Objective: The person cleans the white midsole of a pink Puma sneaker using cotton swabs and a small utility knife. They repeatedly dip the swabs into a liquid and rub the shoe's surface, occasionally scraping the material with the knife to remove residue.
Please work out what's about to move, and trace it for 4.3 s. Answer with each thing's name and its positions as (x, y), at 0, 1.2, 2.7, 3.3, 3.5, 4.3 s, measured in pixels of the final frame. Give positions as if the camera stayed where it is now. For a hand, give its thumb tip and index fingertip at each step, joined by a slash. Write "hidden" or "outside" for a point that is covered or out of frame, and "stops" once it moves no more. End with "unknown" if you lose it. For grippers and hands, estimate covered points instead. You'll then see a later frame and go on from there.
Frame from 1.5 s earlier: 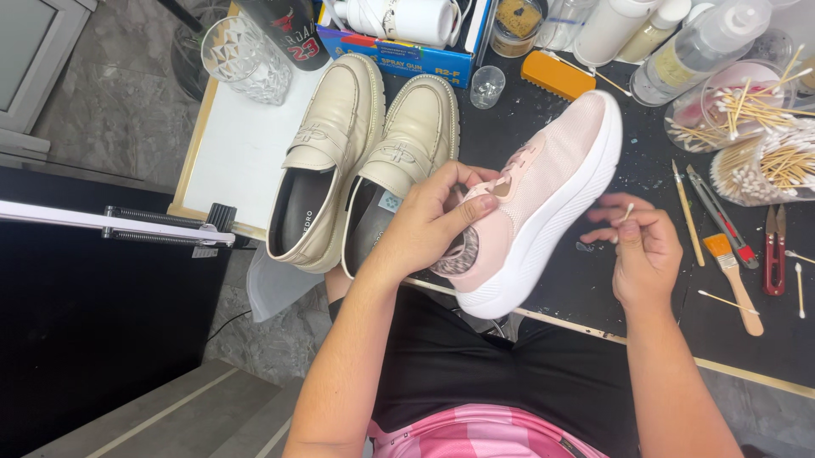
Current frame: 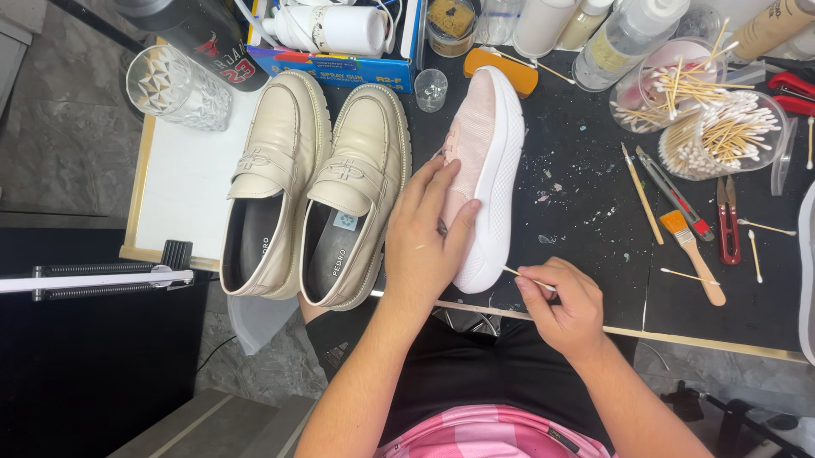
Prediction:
pink Puma sneaker: (481, 178) (534, 230) (542, 240) (531, 233) (531, 229) (524, 250)
left hand: (474, 205)/(453, 163) (475, 279)/(468, 211) (480, 285)/(462, 214) (495, 272)/(477, 231) (488, 269)/(463, 254) (455, 285)/(432, 250)
right hand: (520, 275)/(526, 269) (610, 272)/(654, 165) (583, 295)/(661, 204) (616, 259)/(644, 204) (666, 240)/(644, 194) (644, 219)/(612, 227)

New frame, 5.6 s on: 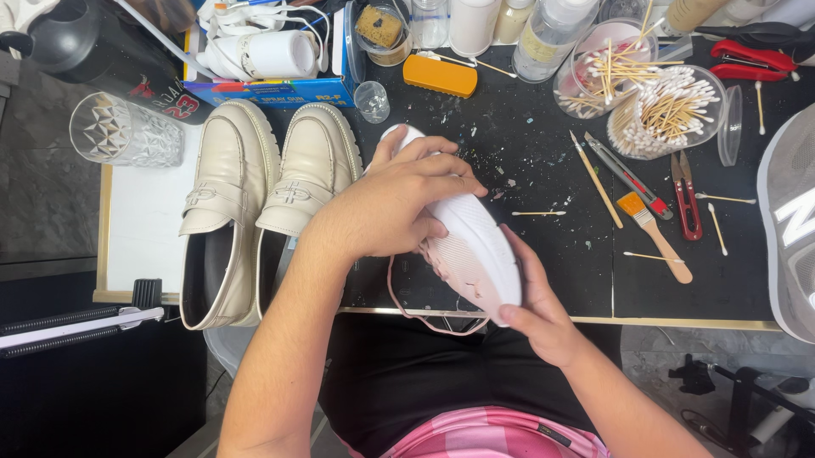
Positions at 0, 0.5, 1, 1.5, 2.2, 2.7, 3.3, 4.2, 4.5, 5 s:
pink Puma sneaker: (461, 235) (450, 198) (446, 193) (444, 186) (455, 204) stops
red-handled thread snips: (685, 196) (685, 196) (685, 196) (711, 181) (561, 246) (497, 245) (503, 240) (513, 242) stops
left hand: (434, 241)/(481, 196) (447, 235)/(467, 218) (479, 251)/(477, 241) (472, 244)/(471, 226) (460, 224)/(478, 213) stops
right hand: (502, 312)/(506, 232) (450, 302)/(488, 232) (667, 209)/(674, 200) (685, 191)/(699, 180) (561, 265)/(564, 230) (519, 262)/(507, 244) (529, 261)/(517, 239) (521, 263)/(509, 240) stops

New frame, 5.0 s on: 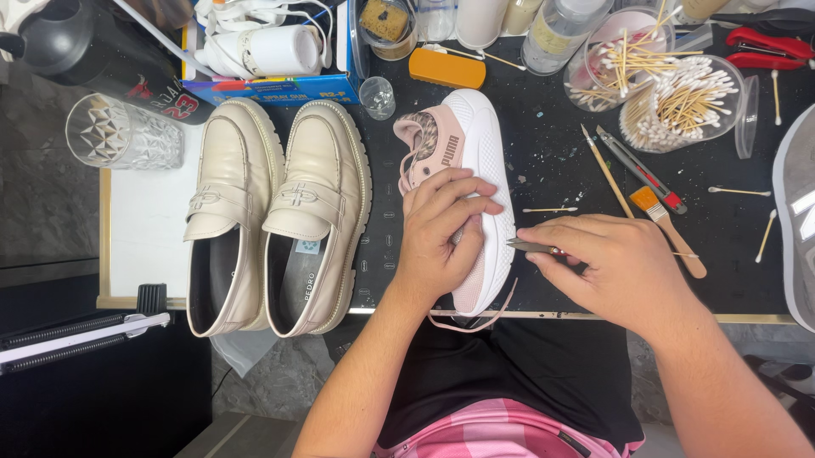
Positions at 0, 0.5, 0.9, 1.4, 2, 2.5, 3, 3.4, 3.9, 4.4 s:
left hand: (476, 222)/(495, 210) (475, 221)/(494, 209) (477, 220)/(496, 208) (476, 222)/(496, 211) (475, 222)/(496, 211) (476, 218)/(471, 199) stops

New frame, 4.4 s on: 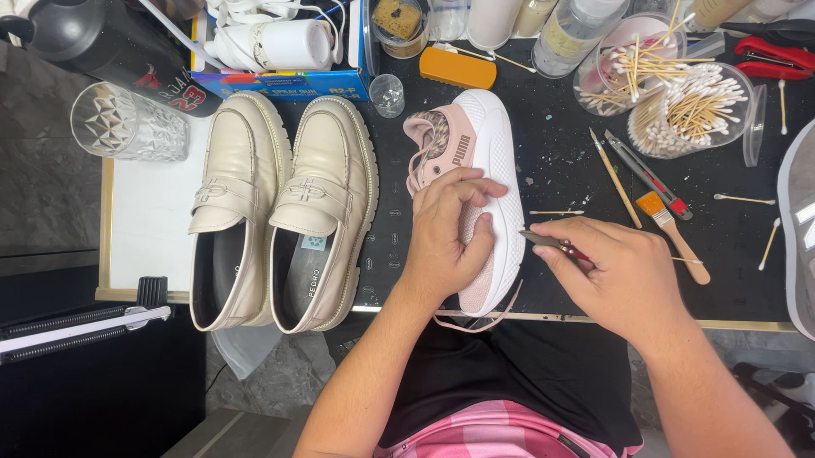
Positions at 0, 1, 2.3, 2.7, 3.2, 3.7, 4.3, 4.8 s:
red-handled thread snips: (562, 247) (560, 245) (560, 254) (558, 261) (558, 259) (703, 219) (730, 219) (739, 226)
wooden cotton swab: (683, 260) (683, 260) (683, 260) (683, 260) (683, 260) (683, 260) (700, 260) (722, 178)
left hand: (485, 219)/(480, 205) (486, 220)/(482, 204) (488, 220)/(483, 206) (487, 220)/(482, 206) (487, 221)/(486, 212) (486, 239)/(499, 215) (436, 236)/(428, 200) (425, 238)/(418, 205)
right hand: (538, 254)/(537, 231) (540, 252)/(536, 229) (538, 261)/(535, 238) (536, 269)/(534, 246) (535, 265)/(530, 243) (686, 222)/(705, 202) (677, 269)/(678, 254) (679, 185)/(683, 161)

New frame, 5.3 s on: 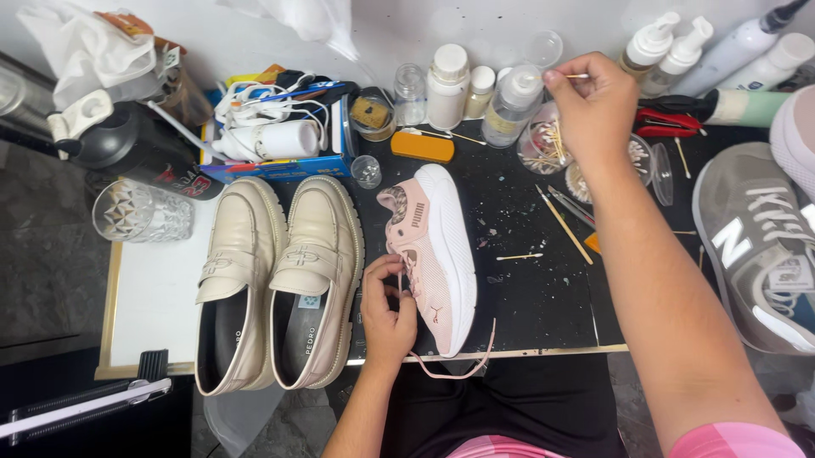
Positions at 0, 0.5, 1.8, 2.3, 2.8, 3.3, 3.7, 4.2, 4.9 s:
wooden cotton swab: (520, 257) (520, 257) (520, 257) (507, 279) (524, 250) hidden hidden hidden hidden
wooden cotton swab: (570, 76) (583, 105) (514, 276) (505, 282) (528, 253) hidden hidden hidden hidden
left hand: (403, 293)/(399, 266) (403, 293)/(400, 266) (401, 293)/(392, 269) (399, 291)/(390, 268) (401, 289)/(384, 265) (394, 286)/(379, 269) (487, 142)/(488, 120) (527, 78)/(522, 55) (523, 87)/(518, 62)
right hand: (546, 70)/(554, 73) (576, 105)/(577, 107) (528, 278)/(522, 265) (516, 297)/(507, 277) (531, 259)/(530, 246) (618, 162)/(619, 150) (609, 178)/(595, 167) (596, 179)/(591, 171) (643, 141)/(652, 137)

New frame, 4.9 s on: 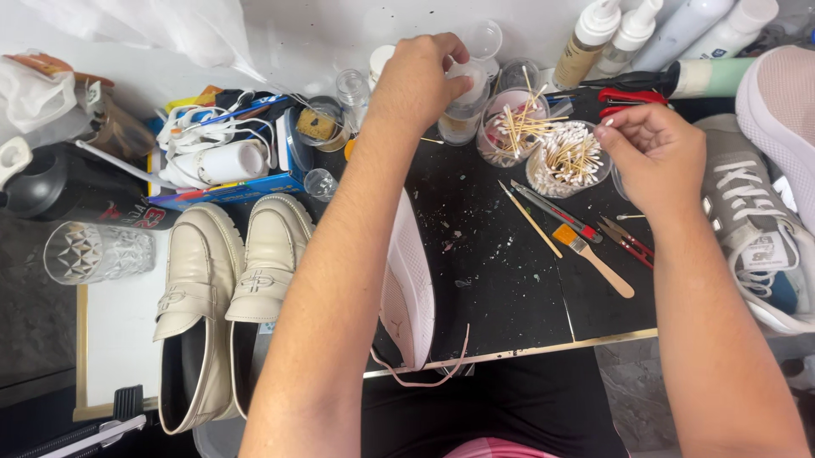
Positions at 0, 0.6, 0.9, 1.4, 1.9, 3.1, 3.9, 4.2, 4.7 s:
bunch of cotton swabs: hidden hidden hidden (566, 173) (572, 167) (522, 213) (513, 217) stops
wooden cotton swab: hidden hidden hidden hidden hidden hidden (529, 253) (524, 246) (527, 109)
left hand: (470, 86)/(462, 59) (473, 81)/(460, 57) (473, 77)/(458, 54) (425, 133)/(419, 130) (434, 202)/(431, 187) (429, 204)/(427, 189) (373, 245)/(373, 238) (359, 265)/(360, 257) (350, 273)/(356, 269)
right hand: (602, 131)/(610, 126) (586, 145)/(595, 135) (574, 168)/(568, 153) (573, 194)/(551, 173) (571, 173)/(565, 158) (528, 217)/(535, 206) (539, 257)/(525, 242) (529, 248)/(527, 241) (540, 108)/(553, 107)

